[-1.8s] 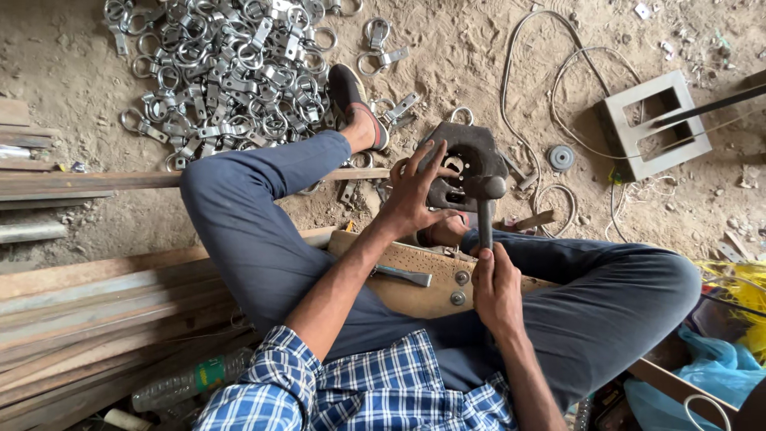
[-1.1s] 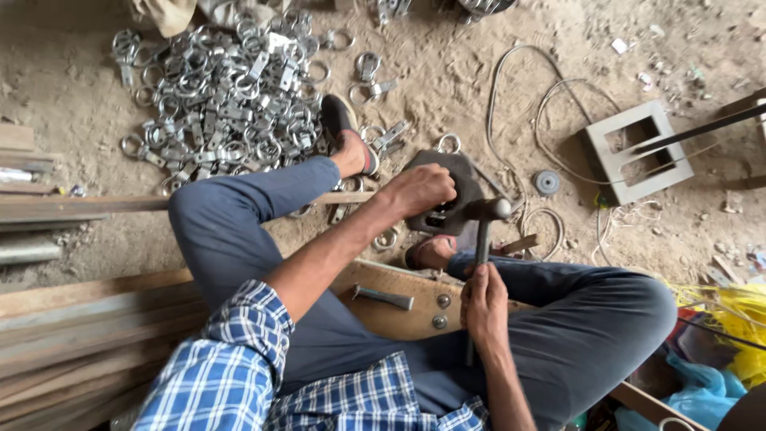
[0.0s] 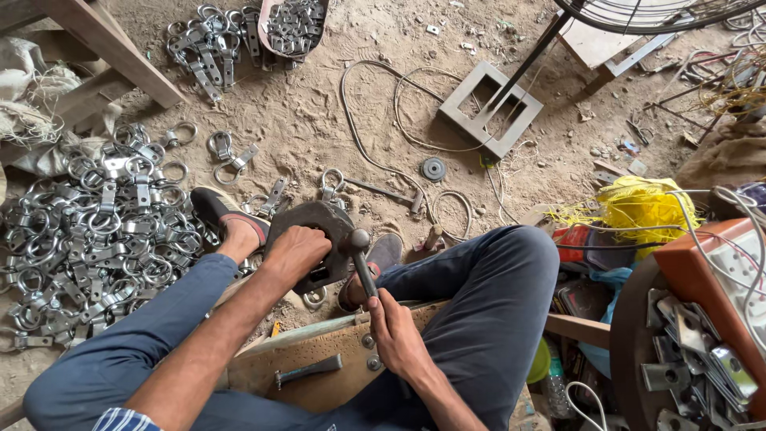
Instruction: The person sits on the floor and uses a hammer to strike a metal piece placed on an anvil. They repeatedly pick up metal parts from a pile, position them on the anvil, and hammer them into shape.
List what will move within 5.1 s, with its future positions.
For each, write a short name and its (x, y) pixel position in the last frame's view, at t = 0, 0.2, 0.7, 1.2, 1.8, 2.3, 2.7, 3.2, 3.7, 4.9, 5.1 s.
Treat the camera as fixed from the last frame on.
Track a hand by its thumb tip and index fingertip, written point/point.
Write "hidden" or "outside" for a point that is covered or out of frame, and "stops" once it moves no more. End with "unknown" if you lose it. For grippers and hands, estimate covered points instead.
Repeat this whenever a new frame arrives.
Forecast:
ball-peen hammer: (367, 281) (366, 283) (367, 282) (364, 278) (373, 277) (352, 276) (302, 275) (358, 286) (369, 283) (363, 279) (363, 279)
small bent metal bracket: hidden hidden hidden (264, 243) (277, 244) (286, 245) (293, 241) (260, 243) hidden hidden hidden
left hand: (313, 248)/(312, 251) (316, 249)/(314, 252) (303, 236)/(314, 237) (258, 253)/(260, 238) (279, 254)/(270, 242) (245, 247)/(272, 240) (255, 244)/(290, 240) (259, 238)/(262, 238) (214, 46)/(230, 65) (326, 280)/(318, 273) (319, 273)/(313, 269)
right hand: (371, 297)/(371, 311) (370, 298)/(372, 312) (369, 295)/(371, 310) (368, 293)/(372, 310) (379, 290)/(370, 295) (356, 299)/(359, 260) (320, 297)/(298, 263) (369, 311)/(364, 272) (385, 303)/(379, 276) (369, 296)/(369, 262) (369, 296)/(368, 262)

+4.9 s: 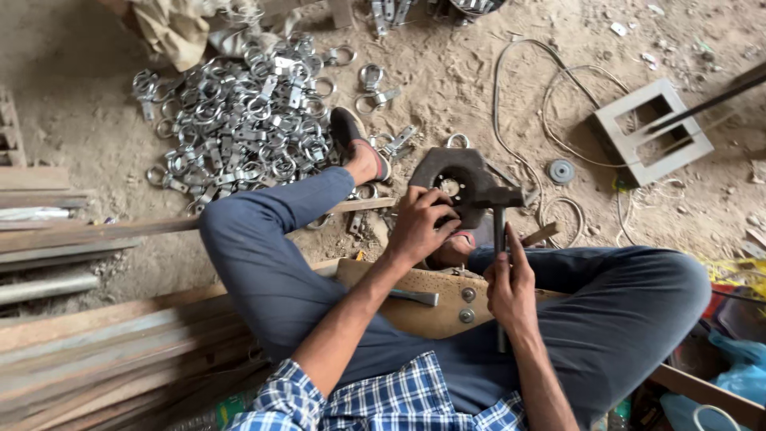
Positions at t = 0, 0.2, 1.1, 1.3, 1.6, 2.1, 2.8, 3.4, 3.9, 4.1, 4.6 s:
ball-peen hammer: (499, 237) (498, 237) (501, 243) (498, 242) (482, 228) (436, 215) (477, 223) (483, 220) (488, 222) (483, 222) (474, 220)
left hand: (458, 224)/(453, 216) (456, 216)/(450, 210) (423, 189)/(412, 177) (433, 198)/(414, 177) (436, 202)/(414, 174) (386, 187)/(402, 172) (387, 180)/(390, 178) (437, 60)/(437, 69) (433, 111)/(437, 125) (401, 172)/(401, 166) (422, 182)/(418, 165)
right hand: (500, 254)/(509, 224) (500, 254)/(508, 224) (505, 258)/(511, 231) (500, 258)/(509, 231) (481, 253)/(490, 220) (438, 241)/(440, 202) (477, 252)/(484, 213) (484, 252)/(491, 212) (488, 253)/(497, 211) (476, 254)/(495, 209) (465, 253)/(511, 216)

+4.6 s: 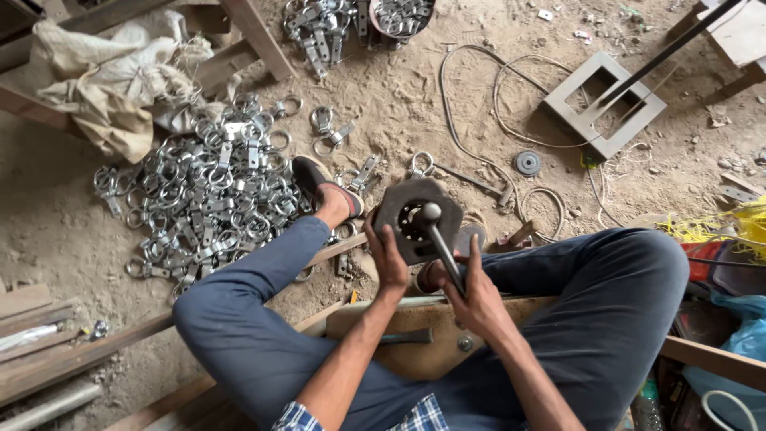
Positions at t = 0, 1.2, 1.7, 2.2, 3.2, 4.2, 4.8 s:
ball-peen hammer: (443, 249) (451, 251) (450, 258) (451, 258) (452, 259) (442, 252) (445, 265)
left hand: (384, 225)/(378, 208) (391, 229)/(380, 207) (392, 236)/(382, 213) (392, 238)/(383, 215) (393, 239)/(385, 215) (364, 229)/(369, 230) (356, 231)/(358, 225)
right hand: (443, 284)/(477, 236) (441, 288)/(463, 234) (437, 294)/(463, 239) (439, 294)/(464, 240) (443, 294)/(464, 238) (441, 279)/(452, 238) (444, 299)/(451, 259)

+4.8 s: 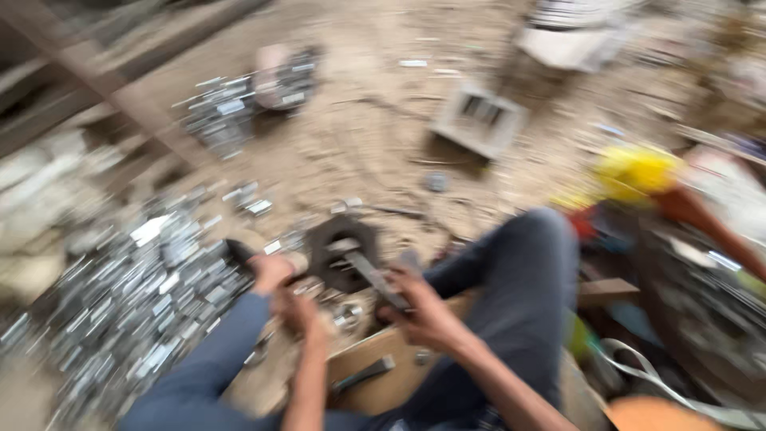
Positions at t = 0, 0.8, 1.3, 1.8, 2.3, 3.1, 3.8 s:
ball-peen hammer: (373, 278) (371, 270) (371, 270) (371, 270) (371, 270) (371, 270) (363, 258)
flat metal plate with hole: hidden outside outside (608, 297) (467, 270) (365, 281) (327, 273)
left hand: (292, 277)/(294, 271) (296, 267)/(297, 258) (300, 269)/(301, 261) (287, 271)/(288, 263) (319, 277)/(322, 267) (363, 292)/(360, 280) (335, 273)/(324, 265)
right hand: (382, 309)/(376, 271) (536, 284)/(544, 258) (754, 308)/outside (754, 306)/(761, 292) (486, 272)/(489, 265) (368, 307)/(373, 268) (380, 279)/(374, 263)

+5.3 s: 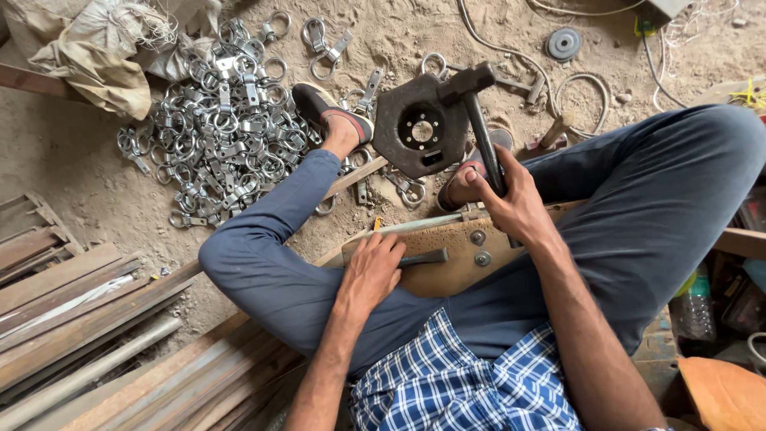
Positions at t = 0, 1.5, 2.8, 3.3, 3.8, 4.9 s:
steel chisel: (416, 260) (367, 239) (432, 135) (434, 139) (440, 138) (440, 143)
left hand: (398, 273)/(397, 252) (367, 234)/(372, 228) (449, 142)/(443, 121) (445, 148)/(443, 126) (457, 146)/(453, 124) (456, 150)/(453, 127)
right hand: (470, 175)/(489, 148) (466, 176)/(485, 148) (472, 177)/(484, 155) (475, 176)/(483, 157) (478, 177)/(486, 158) (488, 169)/(486, 153)

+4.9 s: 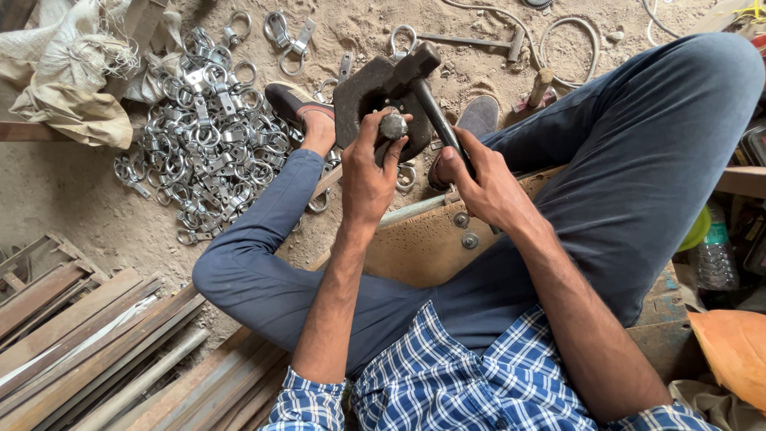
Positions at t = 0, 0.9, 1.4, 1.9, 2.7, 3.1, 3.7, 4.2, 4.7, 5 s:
ball-peen hammer: (436, 114) (467, 145) (437, 175) (480, 160) (484, 196) (446, 179) (447, 190) (427, 194) (453, 211) (437, 192)
steel chisel: (391, 131) (392, 137) (394, 135) (387, 136) (399, 148) (390, 156) (404, 165) stops
left hand: (408, 135)/(399, 111) (404, 141)/(399, 118) (411, 143)/(404, 118) (404, 143)/(395, 120) (404, 153)/(399, 127) (409, 158)/(405, 135) (417, 166)/(411, 143) (413, 164)/(412, 145) (410, 165)/(408, 146) (418, 165)/(414, 146)
right hand: (444, 149)/(446, 130) (482, 206)/(487, 156) (471, 236)/(466, 179) (494, 220)/(496, 176) (499, 242)/(504, 193) (466, 233)/(467, 194) (470, 234)/(481, 234) (452, 238)/(474, 238) (459, 254)/(466, 231) (463, 237)/(476, 235)

